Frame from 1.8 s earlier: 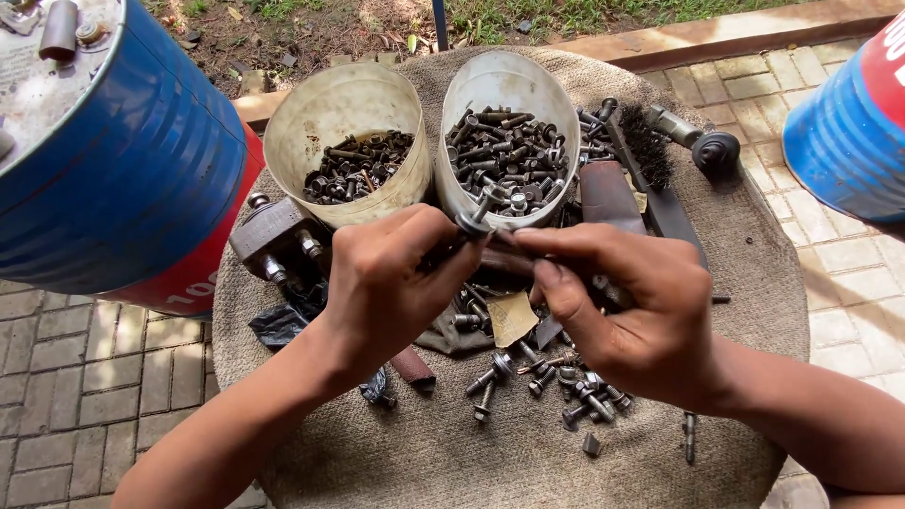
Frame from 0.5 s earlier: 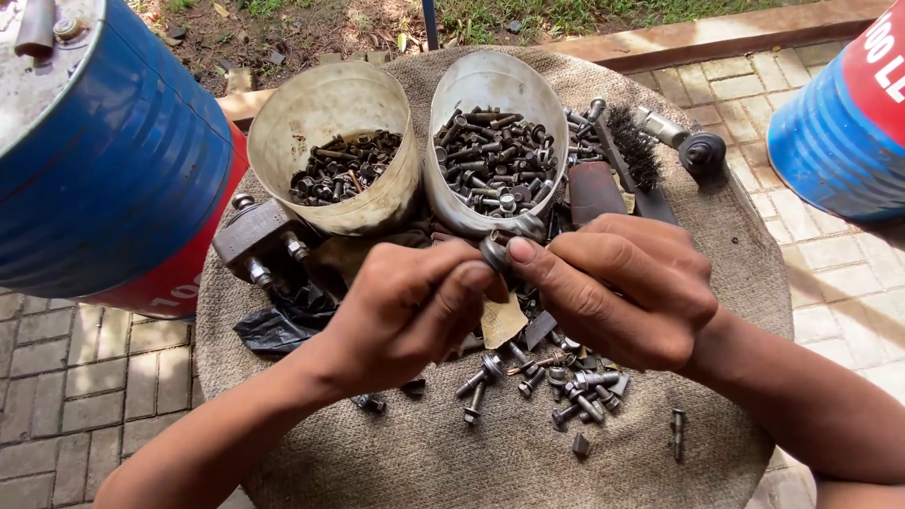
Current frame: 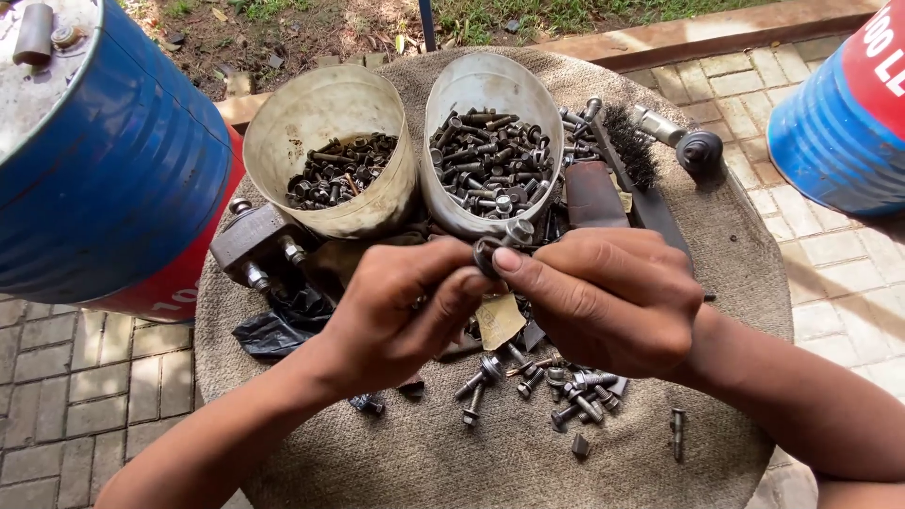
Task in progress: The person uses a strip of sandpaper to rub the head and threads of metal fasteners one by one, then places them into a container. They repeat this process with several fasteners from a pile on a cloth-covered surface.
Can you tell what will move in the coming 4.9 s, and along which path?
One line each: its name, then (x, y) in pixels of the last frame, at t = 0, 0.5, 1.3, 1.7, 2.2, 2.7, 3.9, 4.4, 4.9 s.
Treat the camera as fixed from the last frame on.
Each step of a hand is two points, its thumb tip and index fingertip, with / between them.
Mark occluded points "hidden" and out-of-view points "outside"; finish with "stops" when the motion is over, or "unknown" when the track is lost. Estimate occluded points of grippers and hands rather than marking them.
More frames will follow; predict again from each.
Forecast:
flanged bolt with large washer: (498, 250) (511, 288) (482, 272) (494, 287) (496, 278) (495, 273) (493, 276) (466, 268) (479, 300)
folded reddish sandpaper strip: hidden (468, 305) (528, 281) hidden hidden hidden hidden (524, 251) (510, 301)
left hand: (481, 286)/(493, 288) (482, 306)/(498, 309) (469, 293)/(498, 259) (491, 308)/(520, 273) (492, 313)/(513, 272) (494, 305)/(511, 268) (495, 307)/(504, 273) (471, 297)/(489, 259) (481, 323)/(499, 278)
right hand: (531, 286)/(507, 257) (514, 331)/(489, 304) (548, 288)/(559, 275) (514, 303)/(524, 286) (516, 294)/(522, 288) (517, 290)/(528, 271) (543, 303)/(521, 286) (548, 264)/(547, 251) (525, 316)/(519, 296)

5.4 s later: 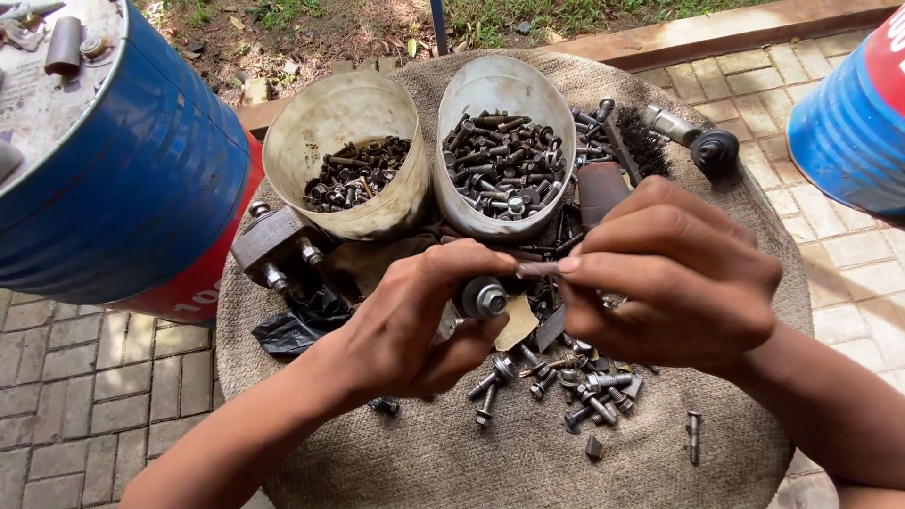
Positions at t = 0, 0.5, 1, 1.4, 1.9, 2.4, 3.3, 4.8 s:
flanged bolt with large washer: (484, 297) (481, 318) (486, 330) (495, 318) (507, 316) (514, 320) (513, 301) (490, 295)
folded reddish sandpaper strip: (539, 269) (509, 293) (586, 265) (547, 229) (565, 222) (588, 217) (592, 204) hidden
left hand: (497, 322)/(500, 264) (474, 344)/(507, 296) (474, 354)/(507, 323) (478, 339)/(514, 314) (489, 335)/(533, 303) (491, 339)/(534, 313) (500, 333)/(531, 291) (470, 315)/(517, 270)
right hand: (557, 267)/(567, 260) (533, 294)/(526, 277) (540, 307)/(517, 311) (548, 318)/(513, 295) (539, 309)/(528, 284) (548, 299)/(545, 272) (553, 291)/(542, 272) (524, 311)/(521, 293)

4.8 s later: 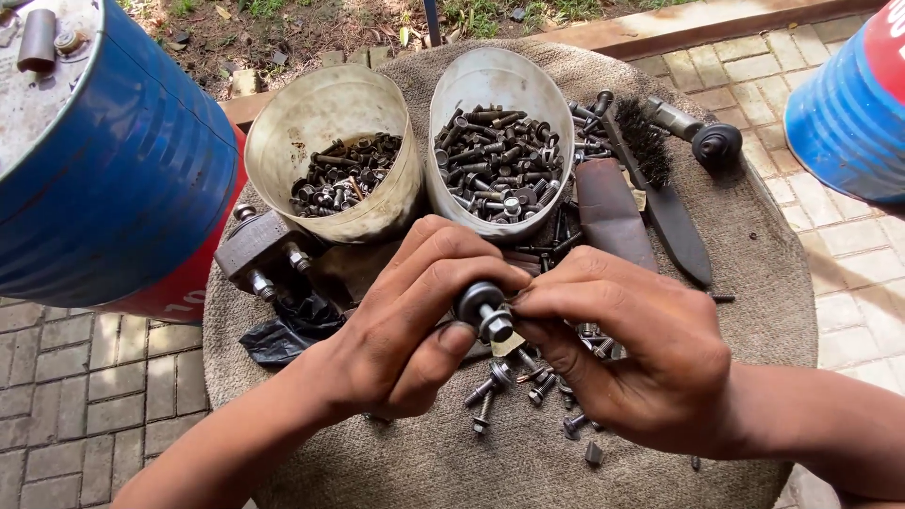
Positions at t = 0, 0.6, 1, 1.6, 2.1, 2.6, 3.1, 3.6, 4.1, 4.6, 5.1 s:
flanged bolt with large washer: (486, 310) (493, 291) (510, 295) (461, 275) (417, 299) (472, 351) (482, 355) (476, 353) (483, 352) (491, 342) (488, 350)
folded reddish sandpaper strip: hidden hidden hidden hidden (514, 279) (494, 344) (482, 353) (488, 348) (479, 347) (483, 334) (523, 294)
left hand: (466, 334)/(515, 281) (475, 317)/(526, 274) (487, 322)/(523, 277) (445, 300)/(500, 258) (394, 287)/(441, 320) (503, 440)/(476, 342) (512, 376)/(484, 351) (509, 375)/(493, 344) (517, 375)/(490, 347) (523, 363)/(495, 339) (525, 384)/(493, 343)
right hand: (524, 324)/(520, 305) (533, 319)/(531, 297) (536, 299)/(531, 287) (497, 346)/(485, 326) (557, 303)/(531, 275) (524, 356)/(508, 322) (545, 390)/(502, 346) (555, 380)/(509, 341) (538, 367)/(500, 335) (536, 359)/(505, 322) (555, 307)/(546, 284)

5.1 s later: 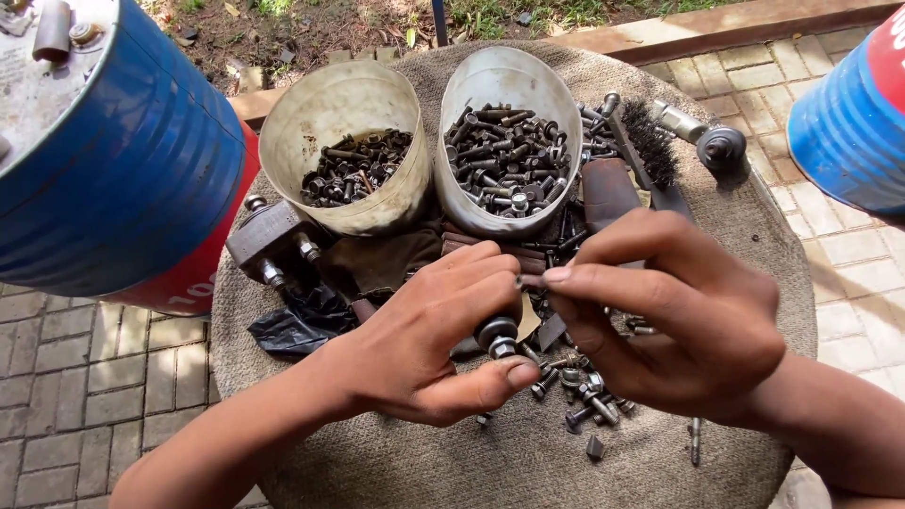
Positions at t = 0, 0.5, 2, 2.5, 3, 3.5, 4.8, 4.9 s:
flanged bolt with large washer: (498, 335) (487, 319) (499, 290) (513, 271) (509, 251) (519, 263) (523, 265) (516, 259)
folded reddish sandpaper strip: (533, 281) (508, 315) (538, 258) (556, 333) (555, 335) (541, 274) (537, 281) (538, 282)
left hand: (535, 367)/(502, 329) (519, 355)/(505, 313) (481, 301)/(495, 280) (499, 295)/(483, 263) (495, 282)/(473, 255) (508, 294)/(488, 266) (504, 296)/(492, 267) (498, 293)/(487, 267)
right hand: (564, 294)/(556, 272) (533, 341)/(527, 315) (556, 268)/(544, 242) (532, 290)/(532, 267) (536, 293)/(537, 274) (544, 309)/(543, 281) (547, 312)/(550, 290) (548, 313)/(548, 290)

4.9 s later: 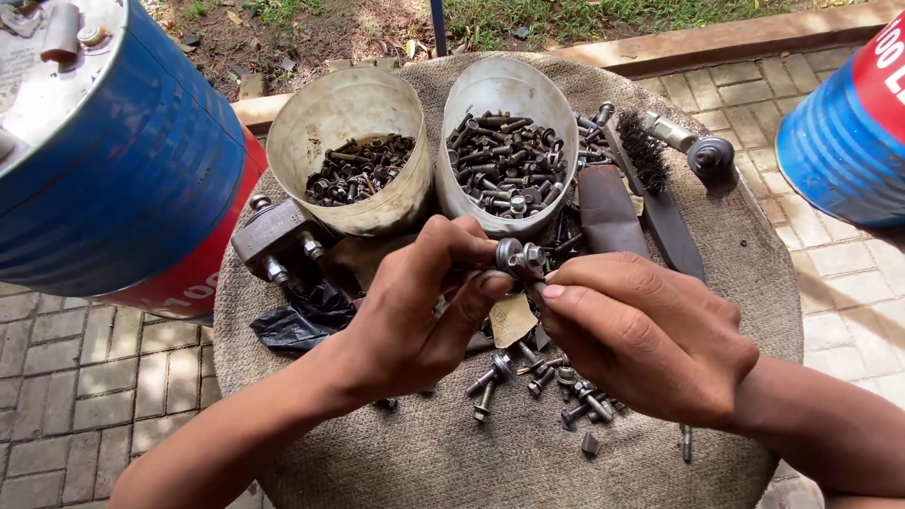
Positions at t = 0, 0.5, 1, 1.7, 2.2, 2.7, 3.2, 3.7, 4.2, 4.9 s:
flanged bolt with large washer: (516, 256) (458, 202) (493, 247) (622, 120) hidden hidden hidden hidden hidden hidden
folded reddish sandpaper strip: (536, 280) (530, 319) (526, 352) stops
left hand: (499, 289)/(489, 264) (445, 234)/(433, 206) (485, 259)/(491, 235) (470, 235)/(462, 221) (420, 269)/(415, 274) (403, 290)/(398, 285) (421, 300)/(416, 293) (400, 328)/(372, 300) (422, 309)/(401, 307) (487, 297)/(503, 281)
right hand: (546, 308)/(546, 285) (503, 290)/(511, 285) (534, 276)/(518, 233) (600, 134)/(629, 132) (542, 219)/(556, 216) (494, 301)/(501, 285) (487, 310)/(495, 292) (489, 312)/(488, 290) (485, 312)/(489, 287) (504, 313)/(512, 285)

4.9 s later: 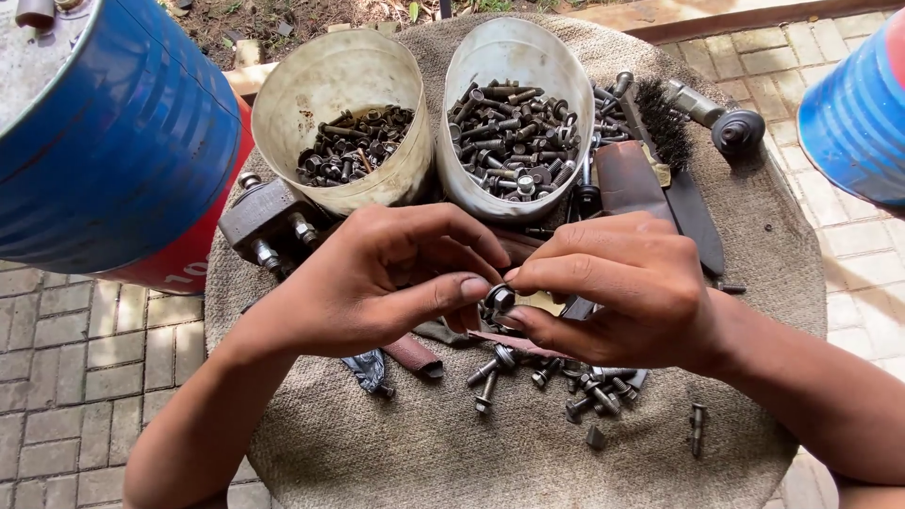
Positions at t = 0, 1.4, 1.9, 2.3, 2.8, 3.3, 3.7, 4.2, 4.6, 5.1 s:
dark round-headed bolt: (499, 300) (522, 286) (579, 221) hidden hidden hidden hidden hidden hidden hidden
small steel bolt: hidden hidden hidden hidden (491, 313) (520, 225) (537, 170) (556, 114) hidden hidden
left hand: (486, 293)/(504, 274) (452, 277)/(468, 241) (380, 305)/(369, 274) (396, 312)/(404, 277) (492, 333)/(500, 295) (501, 300)/(508, 245) (478, 223)/(473, 191) (462, 193)/(459, 195) (470, 207)/(465, 209) (472, 211)/(463, 213)
right hand: (505, 309)/(514, 277) (517, 297)/(529, 271) (587, 212)/(613, 196) (525, 279)/(553, 260) (497, 344)/(510, 316) (561, 272)/(596, 283) (618, 117)/(649, 148) (558, 122)/(561, 114) (544, 118)/(530, 118) (529, 139)/(520, 122)

